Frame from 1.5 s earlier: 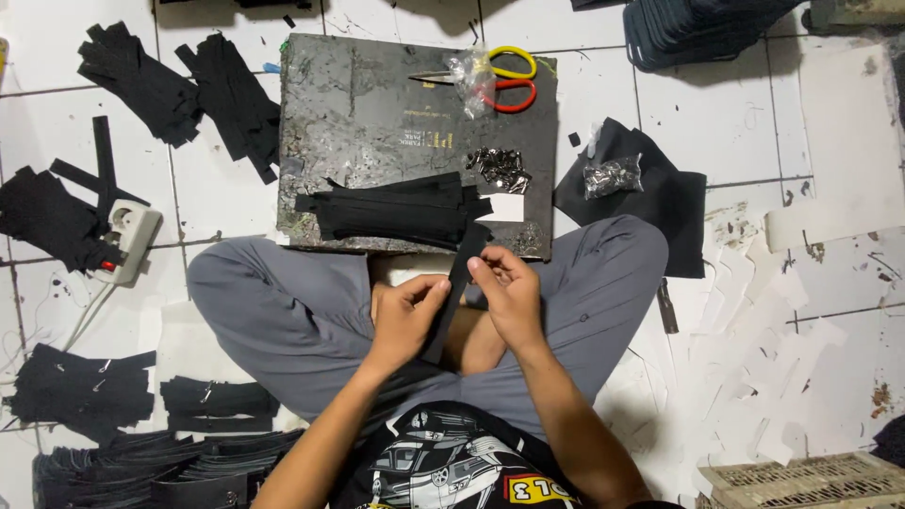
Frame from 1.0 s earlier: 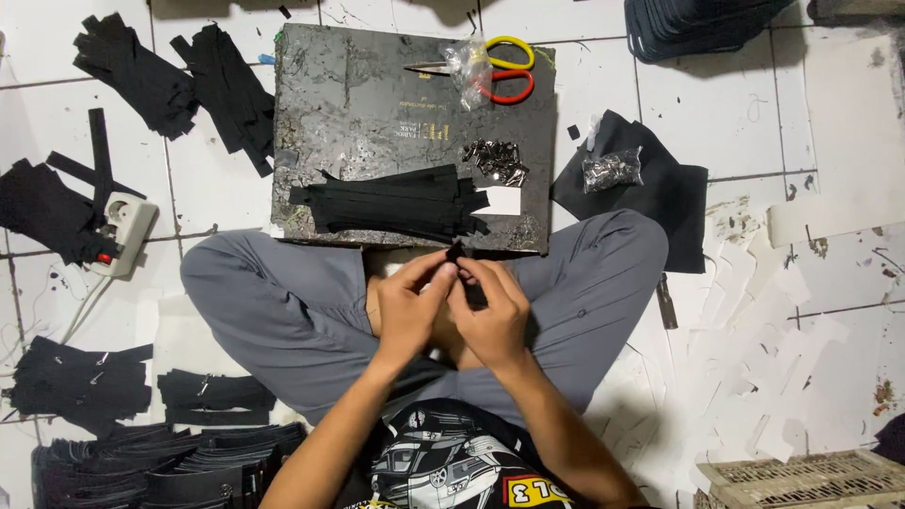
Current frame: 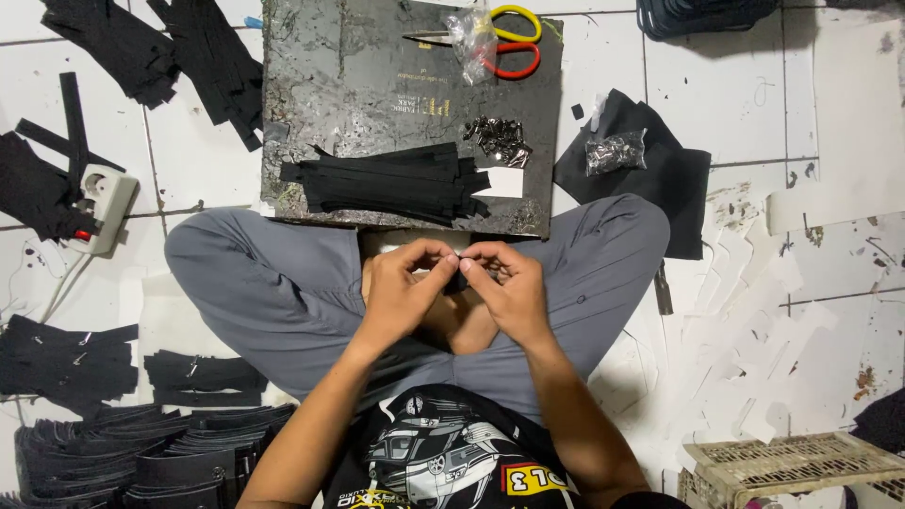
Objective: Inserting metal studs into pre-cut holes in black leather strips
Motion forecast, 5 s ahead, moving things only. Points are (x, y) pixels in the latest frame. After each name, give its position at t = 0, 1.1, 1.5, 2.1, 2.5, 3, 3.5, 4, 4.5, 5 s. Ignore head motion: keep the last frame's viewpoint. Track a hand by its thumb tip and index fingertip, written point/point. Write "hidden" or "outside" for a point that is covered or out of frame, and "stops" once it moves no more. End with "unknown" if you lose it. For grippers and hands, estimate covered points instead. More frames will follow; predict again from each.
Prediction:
black strip: (457, 276) (460, 262) (438, 250) (430, 236) (428, 228) (432, 229) (428, 237) stops
small metal stud: hidden hidden hidden hidden (469, 172) (467, 212) (452, 216) (458, 219) (451, 226) (446, 233)
left hand: (452, 261)/(452, 259) (454, 250)/(455, 244) (439, 251)/(439, 240) (428, 230)/(427, 222) (425, 221)/(428, 214) (426, 226)/(428, 225) (422, 232)/(424, 233) (419, 234)/(419, 234) (420, 234)/(422, 236) (424, 239)/(426, 240)
right hand: (464, 266)/(462, 255) (469, 242)/(467, 234) (507, 204)/(503, 195) (475, 149)/(474, 146) (505, 174)/(492, 173) (477, 207)/(466, 208) (465, 219)/(456, 204) (478, 217)/(466, 207) (463, 225)/(457, 212) (462, 224)/(454, 220)

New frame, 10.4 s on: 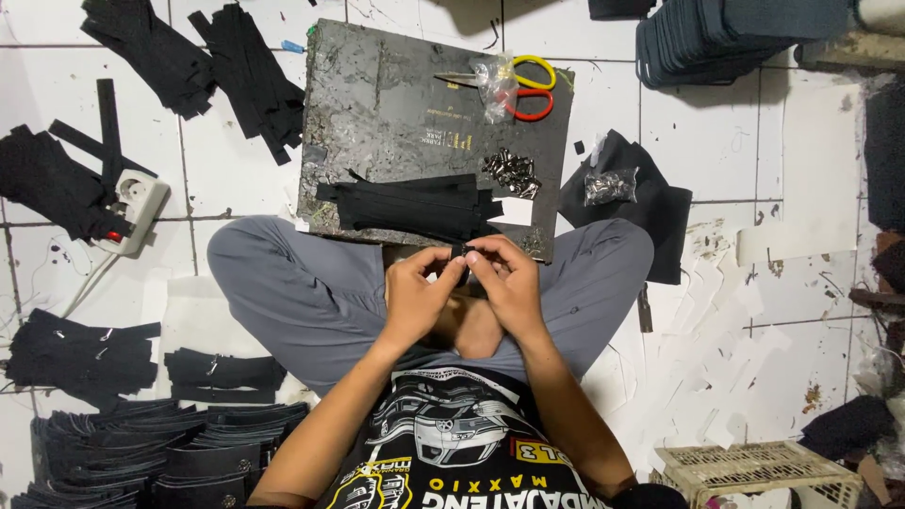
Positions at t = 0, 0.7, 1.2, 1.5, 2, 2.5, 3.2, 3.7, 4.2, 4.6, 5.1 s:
black strip: (461, 263) (458, 265) (459, 262) (459, 262) (457, 263) (460, 261) (444, 256) (443, 250) (435, 250) (431, 249) (427, 247)
left hand: (459, 263)/(460, 258) (462, 264)/(462, 264) (459, 263)/(460, 258) (460, 264)/(463, 260) (457, 262)/(459, 262) (457, 263)/(460, 259) (421, 231)/(425, 228) (438, 248)/(438, 245) (415, 235)/(418, 235) (412, 239)/(414, 240) (402, 236)/(404, 243)
right hand: (470, 258)/(468, 250) (464, 258)/(461, 253) (468, 261)/(466, 251) (462, 257)/(462, 250) (463, 258)/(463, 252) (463, 259)/(461, 257) (456, 270)/(452, 241) (454, 260)/(448, 254) (454, 262)/(443, 256) (446, 264)/(441, 260) (440, 262)/(442, 254)

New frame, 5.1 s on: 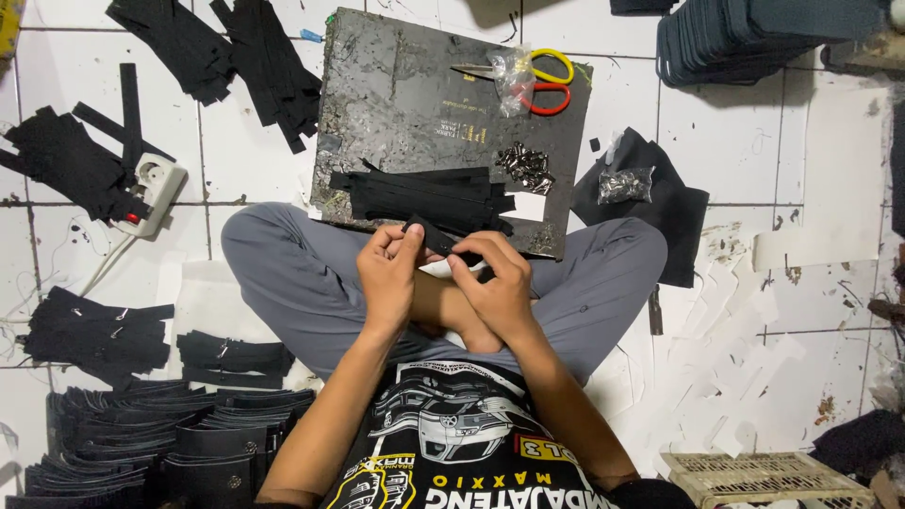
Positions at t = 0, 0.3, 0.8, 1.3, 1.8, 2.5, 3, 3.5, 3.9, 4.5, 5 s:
black strip: (440, 240) (447, 244) (439, 247) (442, 242) (434, 246) (432, 245) (431, 247) (438, 241) (443, 261) (442, 243) (437, 238)
left hand: (414, 229)/(416, 236) (426, 236)/(425, 240) (402, 228)/(404, 230) (440, 240)/(436, 251) (395, 227)/(400, 234) (390, 223)/(393, 237) (385, 222)/(386, 226) (378, 228)/(381, 224) (379, 257)/(367, 262) (429, 229)/(426, 215) (441, 233)/(440, 231)
right hand: (452, 256)/(454, 248) (453, 256)/(451, 248) (464, 258)/(452, 252) (455, 260)/(452, 248) (465, 259)/(457, 256) (470, 265)/(466, 263) (465, 273)/(464, 271) (490, 255)/(484, 251) (494, 271)/(492, 274) (449, 268)/(445, 246) (449, 254)/(446, 248)

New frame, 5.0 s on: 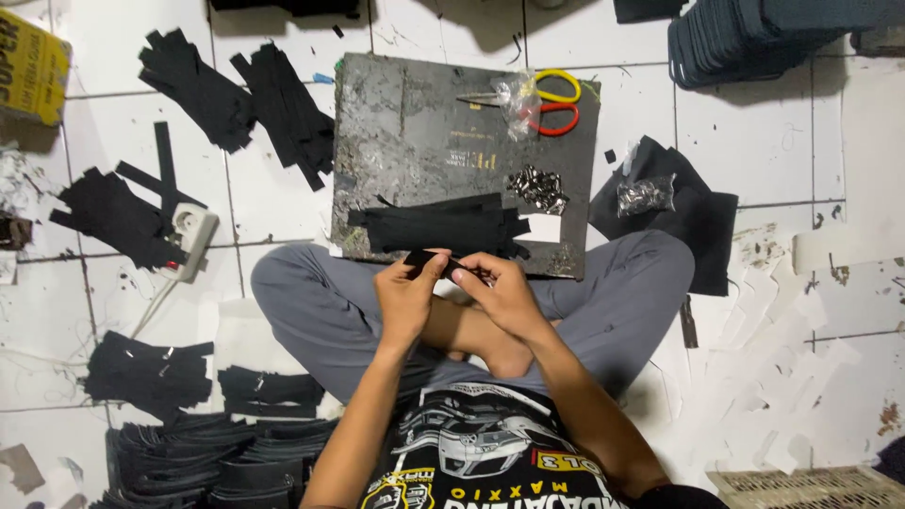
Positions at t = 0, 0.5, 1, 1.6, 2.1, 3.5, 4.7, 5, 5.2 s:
black strip: (441, 264) (432, 220) (430, 125) (426, 116) (403, 110) stops
small metal stud: hidden hidden (428, 125) (425, 111) (402, 106) stops
stack of black strips: (437, 226) (437, 226) (437, 226) (437, 226) (468, 242) (424, 226) stops
black strip: hidden hidden hidden hidden hidden (431, 279) (469, 286) (455, 293) (454, 283)
left hand: (447, 258)/(447, 257) (424, 205)/(433, 210) (391, 115)/(333, 83) (431, 162)/(420, 117) (410, 233)/(415, 221) (406, 274)/(414, 258) (439, 267)/(451, 304) (437, 280)/(437, 257) (434, 279)/(427, 241)
right hand: (456, 278)/(454, 272) (452, 233)/(446, 232) (482, 120)/(487, 87) (445, 170)/(458, 130) (499, 245)/(497, 238) (445, 287)/(451, 276) (488, 300)/(481, 296) (470, 316)/(465, 314) (463, 323)/(460, 324)

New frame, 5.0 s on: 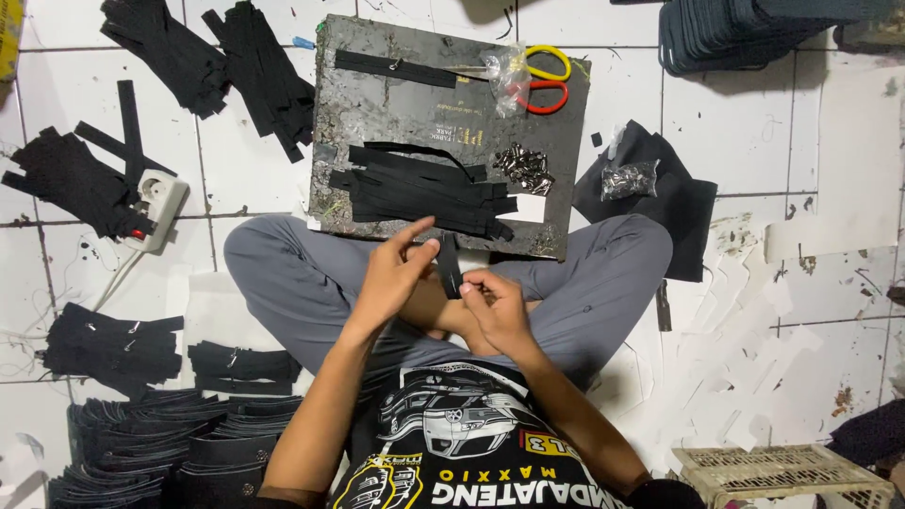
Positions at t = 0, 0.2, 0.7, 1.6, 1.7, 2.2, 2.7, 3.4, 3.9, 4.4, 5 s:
black strip: (450, 264) (449, 254) (455, 265) (458, 268) (458, 266) (428, 261) (410, 247) (451, 258) (474, 267) (462, 267) (454, 251)
small metal stud: hidden hidden hidden hidden hidden hidden hidden hidden hidden (534, 182) (527, 223)
left hand: (433, 250)/(432, 227) (429, 248)/(423, 209) (451, 264)/(453, 258) (456, 257)/(460, 258) (458, 256)/(462, 255) (416, 253)/(422, 249) (401, 240)/(404, 238) (449, 242)/(452, 241) (473, 267)/(473, 264) (466, 268)/(467, 265) (455, 251)/(457, 248)
right hand: (464, 288)/(459, 287) (457, 295)/(454, 296) (460, 259)/(460, 249) (465, 267)/(465, 260) (469, 262)/(468, 255) (458, 190)/(454, 177) (432, 199)/(425, 186) (461, 246)/(461, 235) (513, 244)/(509, 237) (525, 190)/(533, 178) (538, 222)/(527, 210)

